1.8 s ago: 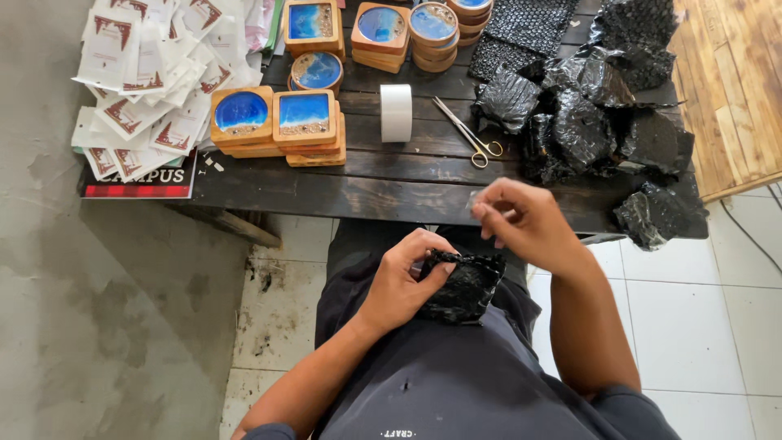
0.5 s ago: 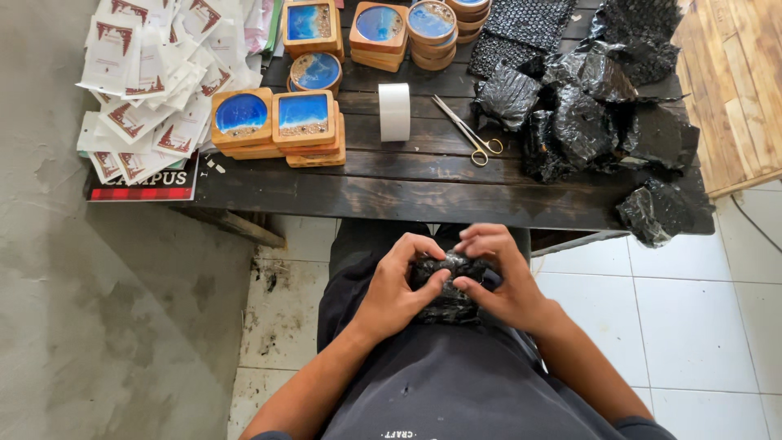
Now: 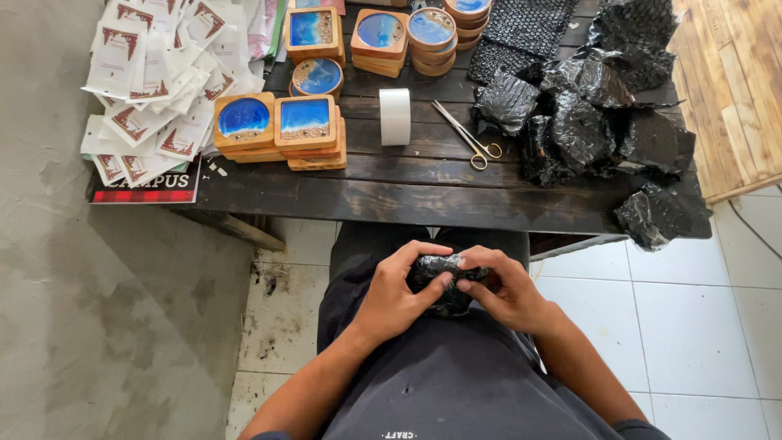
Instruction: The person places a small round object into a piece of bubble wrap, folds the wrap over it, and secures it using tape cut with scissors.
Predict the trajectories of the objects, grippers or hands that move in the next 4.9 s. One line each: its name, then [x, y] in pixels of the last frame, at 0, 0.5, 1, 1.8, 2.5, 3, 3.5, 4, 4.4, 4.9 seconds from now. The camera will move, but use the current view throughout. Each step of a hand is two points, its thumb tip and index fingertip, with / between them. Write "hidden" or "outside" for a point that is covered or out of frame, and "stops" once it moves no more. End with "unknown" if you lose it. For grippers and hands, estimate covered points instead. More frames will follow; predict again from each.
black bubble-wrapped parcel: [445, 284] [446, 287] [480, 173] [443, 178] [511, 92] [522, 90] stops
roll of clear tape: [395, 116] [395, 116] [395, 116] [395, 116] [395, 116] [395, 116] [410, 131] [471, 220] [459, 241] [468, 245]
left hand: [449, 278]/[449, 250] [448, 276]/[453, 254] [405, 208]/[390, 181] [429, 200]/[420, 169] [429, 211]/[424, 186] [381, 175]/[376, 168] [410, 153]/[404, 147] [438, 240]/[442, 196] [461, 256]/[463, 214] [469, 281]/[456, 220]
right hand: [461, 283]/[461, 259] [459, 283]/[459, 258] [490, 204]/[493, 178] [442, 215]/[454, 166] [506, 121]/[527, 78] [451, 214]/[447, 180] [454, 215]/[450, 192] [453, 263]/[490, 175] [444, 285]/[484, 193] [471, 252]/[474, 198]

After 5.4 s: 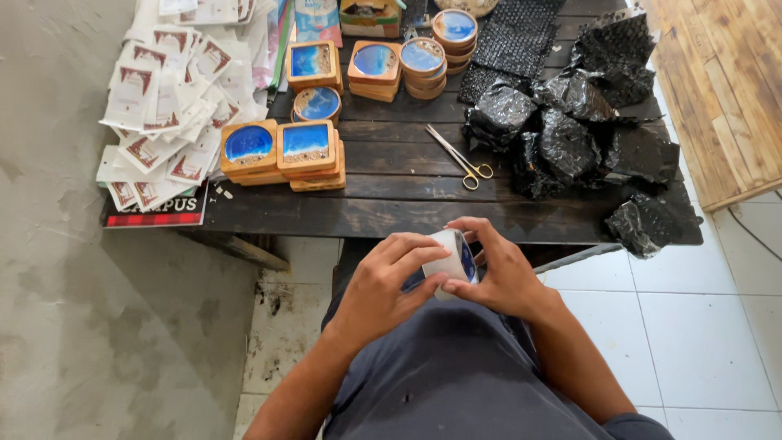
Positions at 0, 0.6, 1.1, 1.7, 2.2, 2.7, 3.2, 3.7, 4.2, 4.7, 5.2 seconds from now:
roll of clear tape: [448, 262] [443, 284] [448, 282] [448, 282] [448, 281] [445, 283] [445, 284] [447, 282] [445, 278] [427, 250] [400, 168]
left hand: [446, 275]/[447, 250] [437, 290]/[435, 286] [439, 278]/[434, 271] [437, 273]/[429, 276] [435, 277]/[425, 277] [436, 274]/[429, 274] [427, 269]/[421, 272] [441, 277]/[433, 265] [422, 260]/[421, 262] [386, 222]/[386, 212] [396, 231]/[391, 208]
right hand: [442, 286]/[455, 220] [436, 308]/[436, 250] [443, 305]/[443, 246] [442, 294]/[444, 247] [438, 286]/[439, 247] [442, 281]/[442, 246] [440, 289]/[440, 249] [444, 282]/[446, 245] [440, 294]/[441, 244] [429, 276]/[421, 215] [394, 190]/[392, 144]

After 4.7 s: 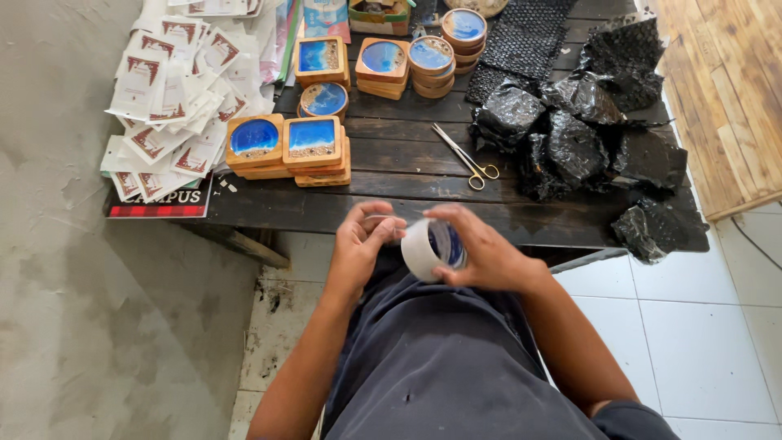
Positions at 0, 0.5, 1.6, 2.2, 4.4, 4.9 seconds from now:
roll of clear tape: [431, 248] [406, 165] stops
round wooden coaster with blue resin: [430, 53] [430, 53] [449, 58] [473, 185] [477, 220] [474, 216]
left hand: [391, 219]/[390, 209] [400, 228]/[397, 204] [457, 77]/[440, 13] [458, 227]/[479, 123] [544, 249]/[572, 186] unknown
right hand: [433, 274]/[427, 213] [399, 188]/[398, 140] [467, 219]/[470, 195] [455, 207]/[477, 152] [507, 198]/[495, 197] [513, 203]/[501, 196]

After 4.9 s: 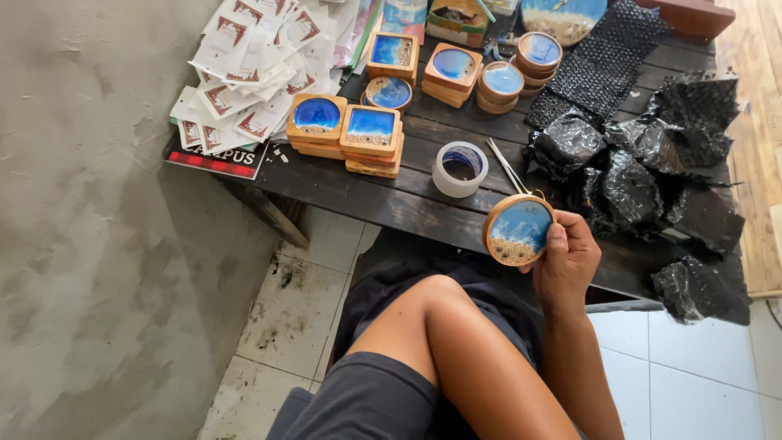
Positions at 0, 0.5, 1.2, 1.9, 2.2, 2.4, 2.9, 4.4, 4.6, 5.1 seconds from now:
round wooden coaster with blue resin: [518, 230] [512, 227] [509, 224] [483, 220] [487, 228] [482, 229] [472, 214] [473, 211] stops
right hand: [559, 225]/[547, 217] [552, 224]/[541, 217] [547, 223]/[540, 218] [506, 223]/[513, 207] [511, 219]/[513, 215] [497, 227]/[507, 213] [498, 229]/[506, 196] [459, 241]/[484, 197] [461, 242]/[509, 183] [466, 238]/[500, 188]

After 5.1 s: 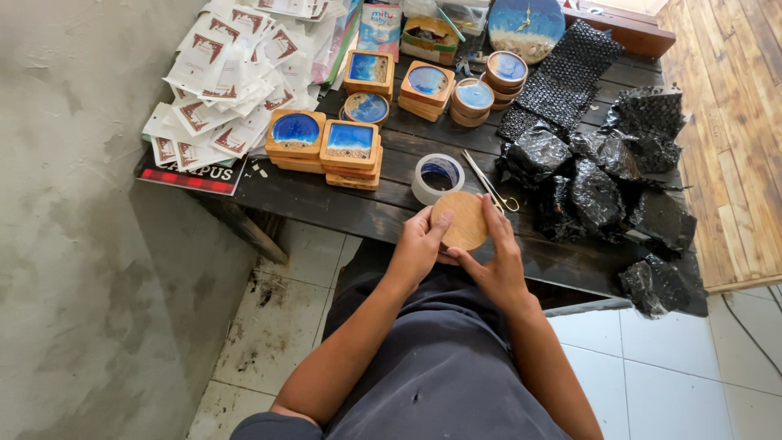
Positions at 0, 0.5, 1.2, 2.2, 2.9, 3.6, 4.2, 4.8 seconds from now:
round wooden coaster with blue resin: [459, 221] [458, 221] [462, 221] [461, 221] [461, 222] [459, 230] [455, 231] [405, 207]
left hand: [448, 210]/[457, 213] [445, 211]/[454, 213] [437, 203]/[456, 214] [447, 213]/[456, 210] [448, 211]/[457, 209] [429, 203]/[446, 219] [477, 234]/[451, 207] [384, 188]/[407, 196]
right hand: [449, 250]/[480, 200] [449, 249]/[462, 211] [451, 250]/[463, 213] [454, 250]/[489, 199] [453, 250]/[473, 207] [450, 262]/[493, 204] [439, 261]/[483, 204] [540, 90]/[535, 92]

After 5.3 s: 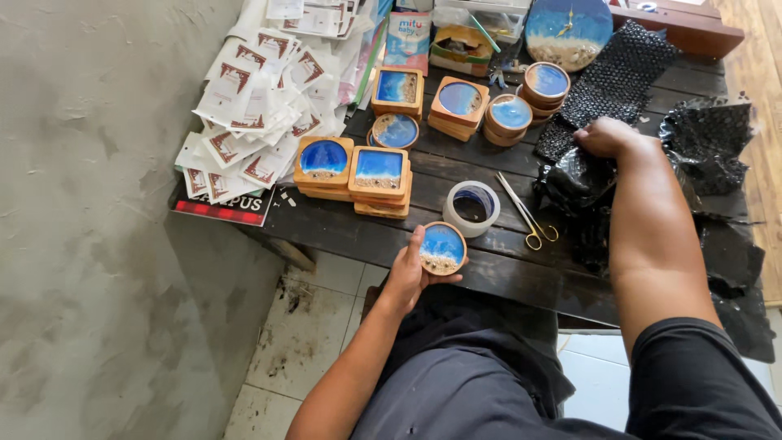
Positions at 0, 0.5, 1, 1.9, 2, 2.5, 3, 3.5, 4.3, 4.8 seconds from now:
round wooden coaster with blue resin: [441, 249] [440, 249] [457, 242] [415, 235] [420, 237] [486, 274] [483, 264] [483, 268] [484, 262] [501, 239]
black bubble wrap sheet: [617, 79] [617, 84] [659, 78] [489, 239] [489, 239] [494, 247] [494, 247] [493, 246] [500, 249] [494, 252]
left hand: [422, 226]/[450, 240] [421, 226]/[449, 240] [457, 222]/[471, 232] [405, 219]/[407, 216] [413, 225]/[409, 219] [466, 247]/[477, 247] [417, 307]/[445, 274] [464, 282]/[462, 279] [463, 299]/[465, 292] [458, 298]/[458, 293]
right hand: [574, 133]/[585, 140] [592, 121]/[598, 129] [722, 53]/[733, 58] [454, 307]/[449, 291] [447, 317]/[448, 290] [475, 304]/[514, 242] [475, 290]/[505, 236] [493, 328]/[502, 278] [500, 265]/[504, 245] [513, 259]/[518, 248]

